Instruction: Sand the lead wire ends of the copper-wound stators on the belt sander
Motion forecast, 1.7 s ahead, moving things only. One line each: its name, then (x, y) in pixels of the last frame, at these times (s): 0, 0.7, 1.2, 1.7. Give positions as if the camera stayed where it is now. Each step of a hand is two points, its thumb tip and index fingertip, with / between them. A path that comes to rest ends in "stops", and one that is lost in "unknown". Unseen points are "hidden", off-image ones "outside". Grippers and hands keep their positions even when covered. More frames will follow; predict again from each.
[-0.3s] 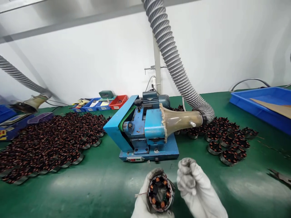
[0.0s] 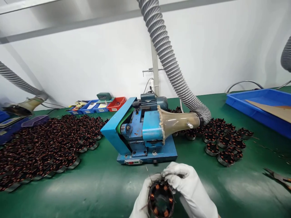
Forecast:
copper-wound stator: (161, 200) (159, 190) (155, 153) (154, 163)
right hand: (162, 179)/(164, 180) (181, 153)/(176, 152) (152, 148)/(154, 144) (152, 161)/(155, 154)

